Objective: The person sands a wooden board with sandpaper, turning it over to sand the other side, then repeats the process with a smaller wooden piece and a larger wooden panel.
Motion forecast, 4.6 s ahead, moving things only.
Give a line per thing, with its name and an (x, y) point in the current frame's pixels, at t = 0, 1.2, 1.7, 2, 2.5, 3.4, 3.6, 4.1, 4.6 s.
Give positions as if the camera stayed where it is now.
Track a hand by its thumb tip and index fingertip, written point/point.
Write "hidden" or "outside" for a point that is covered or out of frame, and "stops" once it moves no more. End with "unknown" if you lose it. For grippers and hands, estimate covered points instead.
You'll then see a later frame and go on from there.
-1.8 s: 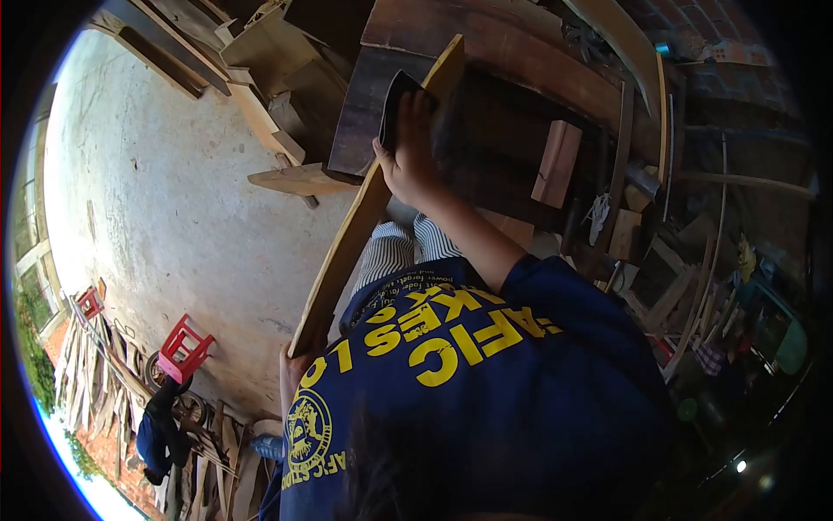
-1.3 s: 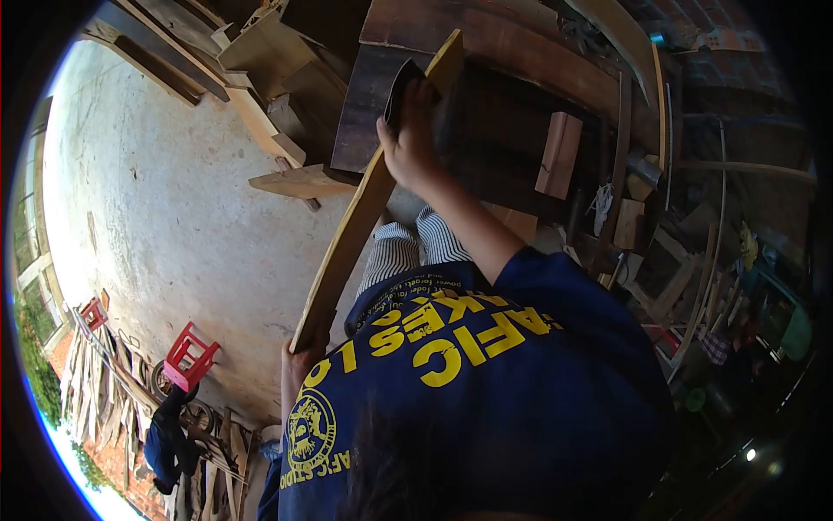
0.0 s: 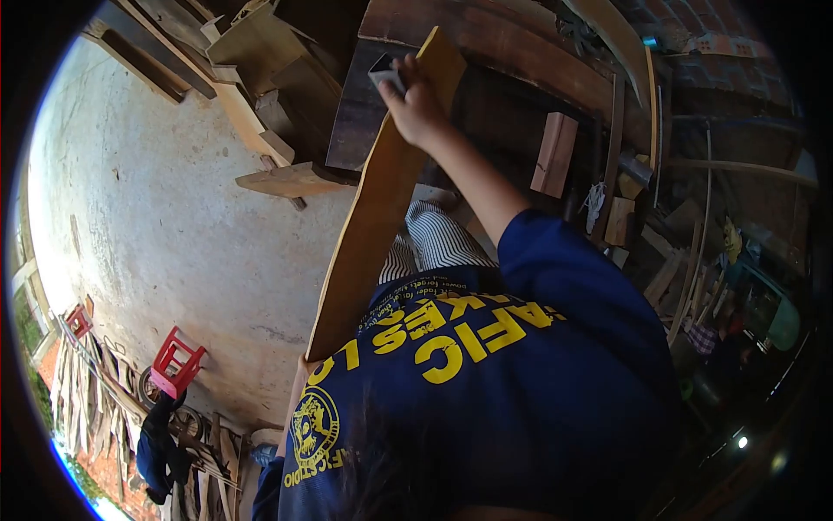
black sandpaper sheet: (387, 76) (433, 47) (381, 198) (443, 209) (475, 208) (479, 149) (422, 178) (408, 169) (410, 220)
light yellow wooden board: (376, 208) (386, 199) (376, 201) (377, 194) (367, 204) (358, 206) (356, 211) (339, 225) (336, 237)
left hand: (330, 354)/(319, 345) (323, 347)/(315, 342) (305, 339)/(304, 329) (297, 328)/(289, 325) (272, 327)/(263, 325) (259, 319)/(252, 318) (258, 320)/(250, 321) (256, 317)/(245, 315) (273, 317)/(265, 317)
right hand: (378, 89)/(396, 62) (417, 70)/(424, 49) (384, 221)/(370, 197) (441, 223)/(430, 201) (471, 218)/(470, 196) (468, 163)/(473, 138) (419, 209)/(418, 178) (415, 208)/(386, 179) (416, 234)/(405, 209)

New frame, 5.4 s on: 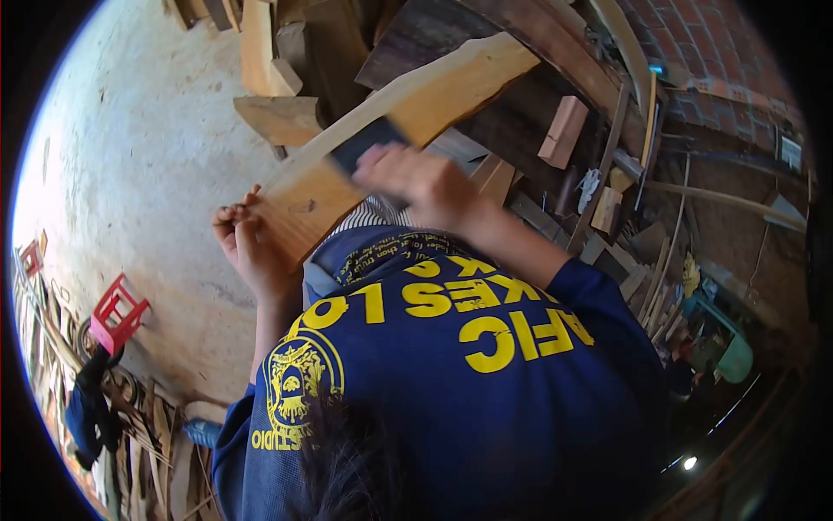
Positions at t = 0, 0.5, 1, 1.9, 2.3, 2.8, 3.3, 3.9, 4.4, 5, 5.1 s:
black sandpaper sheet: (368, 150) (310, 223) (277, 231) (337, 142) (434, 98) (428, 98) (482, 94) (527, 79) (558, 63) (434, 18) (434, 17)
light yellow wooden board: (410, 115) (388, 124) (379, 125) (386, 106) (377, 125) (376, 127) (404, 120) (417, 117) (401, 136) (232, 108) (243, 86)
left hand: (253, 218)/(236, 212) (248, 211)/(229, 207) (249, 202)/(234, 202) (233, 187)/(209, 186) (240, 188)/(217, 188) (237, 192)/(224, 194) (241, 210)/(227, 212) (254, 236)/(239, 231) (224, 342)/(206, 256) (119, 208)/(130, 183) (152, 153)/(161, 142)
right hand: (407, 180)/(370, 167) (351, 254)/(311, 239) (328, 258)/(281, 236) (376, 191)/(334, 168) (449, 115)/(443, 103) (440, 138)/(423, 107) (474, 110)/(475, 90) (512, 84)/(517, 74) (547, 65)/(545, 59) (407, 23)/(423, 2) (406, 25)/(422, 2)

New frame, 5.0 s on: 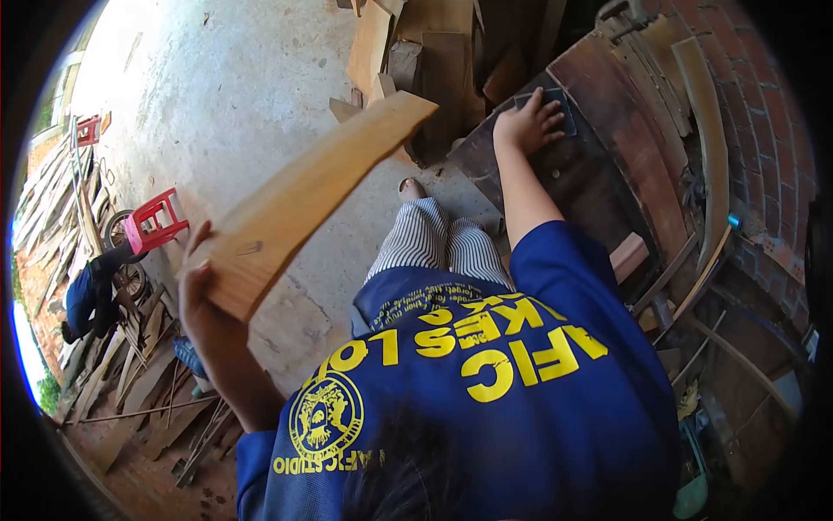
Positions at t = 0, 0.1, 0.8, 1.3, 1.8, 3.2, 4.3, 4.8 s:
light yellow wooden board: (319, 189) (334, 163) (431, 93) (469, 85) (483, 89) (489, 77) (478, 81) (476, 86)
left hand: (199, 267)/(208, 224) (234, 218)/(244, 187) (409, 105)/(398, 106) (448, 89)/(462, 95) (467, 94)/(483, 98) (495, 73)/(485, 93) (493, 106)/(493, 91) (489, 104)/(490, 92)

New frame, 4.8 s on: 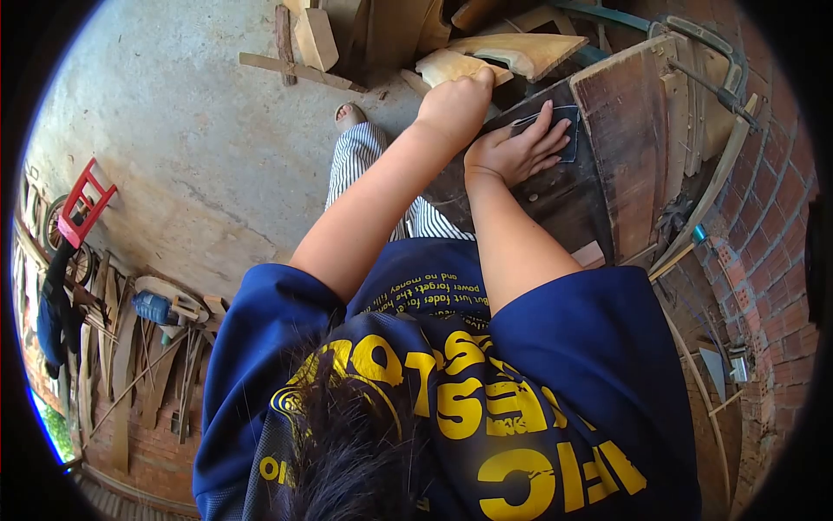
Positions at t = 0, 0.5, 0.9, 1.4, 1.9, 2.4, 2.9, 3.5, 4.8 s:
light yellow wooden board: (458, 68) (459, 70) (454, 73) (449, 73) (490, 74) (515, 49) (495, 42) (518, 23) (545, 48)
left hand: (473, 101)/(478, 83) (475, 99)/(478, 82) (466, 110)/(472, 91) (459, 123)/(466, 97) (514, 128)/(515, 101) (548, 101)/(537, 75) (521, 64)/(522, 48) (517, 42)/(523, 19) (591, 147)/(579, 76)

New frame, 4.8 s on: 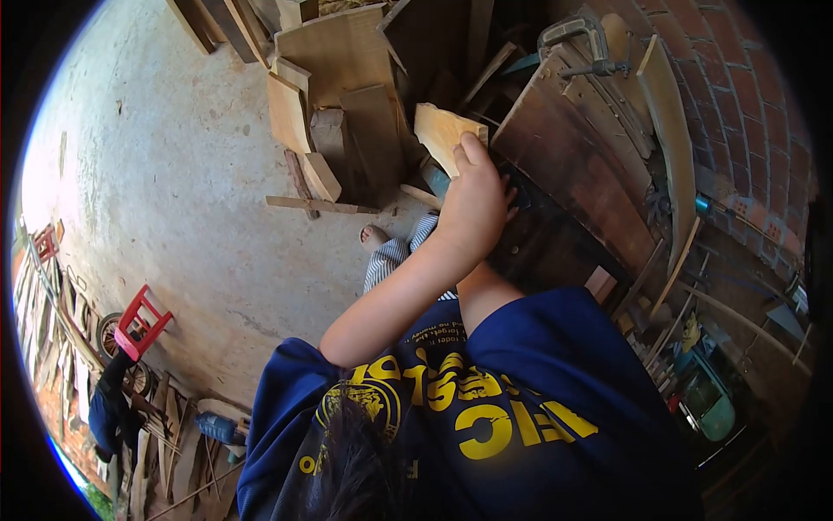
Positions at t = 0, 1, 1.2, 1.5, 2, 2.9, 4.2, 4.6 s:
light yellow wooden board: (445, 134) (422, 71) (424, 58) (421, 60) (411, 125) hidden hidden hidden
wide brown wooden panel: (374, 134) (374, 134) (374, 134) (374, 134) (374, 134) (396, 170) (396, 211) (389, 214)
left hand: (504, 186)/(465, 142) (432, 85)/(418, 73) (439, 71)/(418, 59) (431, 76)/(414, 62) (400, 93)/(393, 88) (363, 150)/(357, 136) (380, 206)/(384, 193) (369, 216)/(373, 205)

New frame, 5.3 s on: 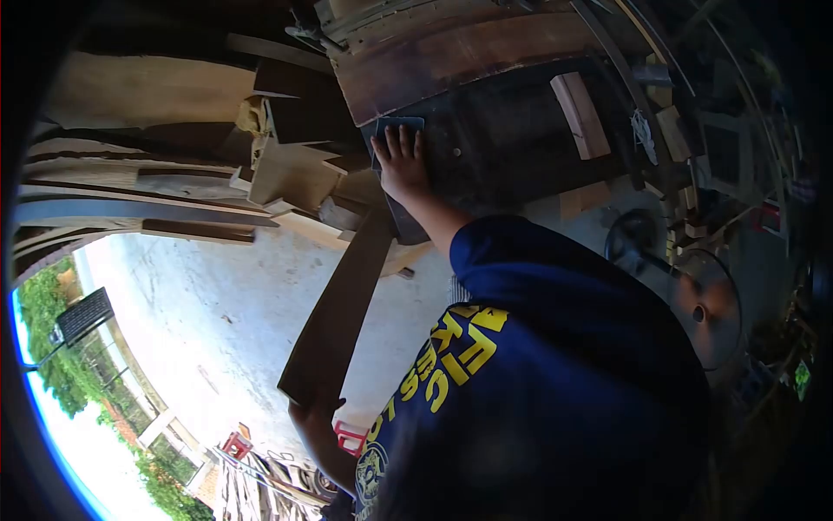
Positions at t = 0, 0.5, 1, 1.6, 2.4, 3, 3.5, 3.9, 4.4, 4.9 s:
black sandpaper sheet: (400, 137) (552, 168) (541, 205) (536, 211) (525, 202) (413, 330) (402, 174) (409, 38) (396, 231) (405, 297)
wide brown wooden panel: (338, 313) (284, 369) (421, 233) (492, 190) (424, 238) (395, 273) (418, 234) (429, 194) (401, 168) (406, 197)
left hand: (318, 391)/(306, 378) (308, 472)/(277, 454) (432, 421)/(441, 408) (486, 347)/(507, 301) (423, 333)/(359, 328) (367, 351)/(371, 312) (384, 363)/(384, 320) (409, 374)/(405, 329) (358, 385)/(353, 334) (369, 385)/(367, 339)
right hand: (384, 165)/(375, 138) (557, 151)/(554, 136) (532, 173)/(545, 156) (520, 188)/(539, 156) (517, 209)/(518, 199) (438, 349)/(405, 356) (421, 228)/(382, 186) (392, 69)/(383, 48) (456, 283)/(391, 267) (447, 335)/(386, 333)

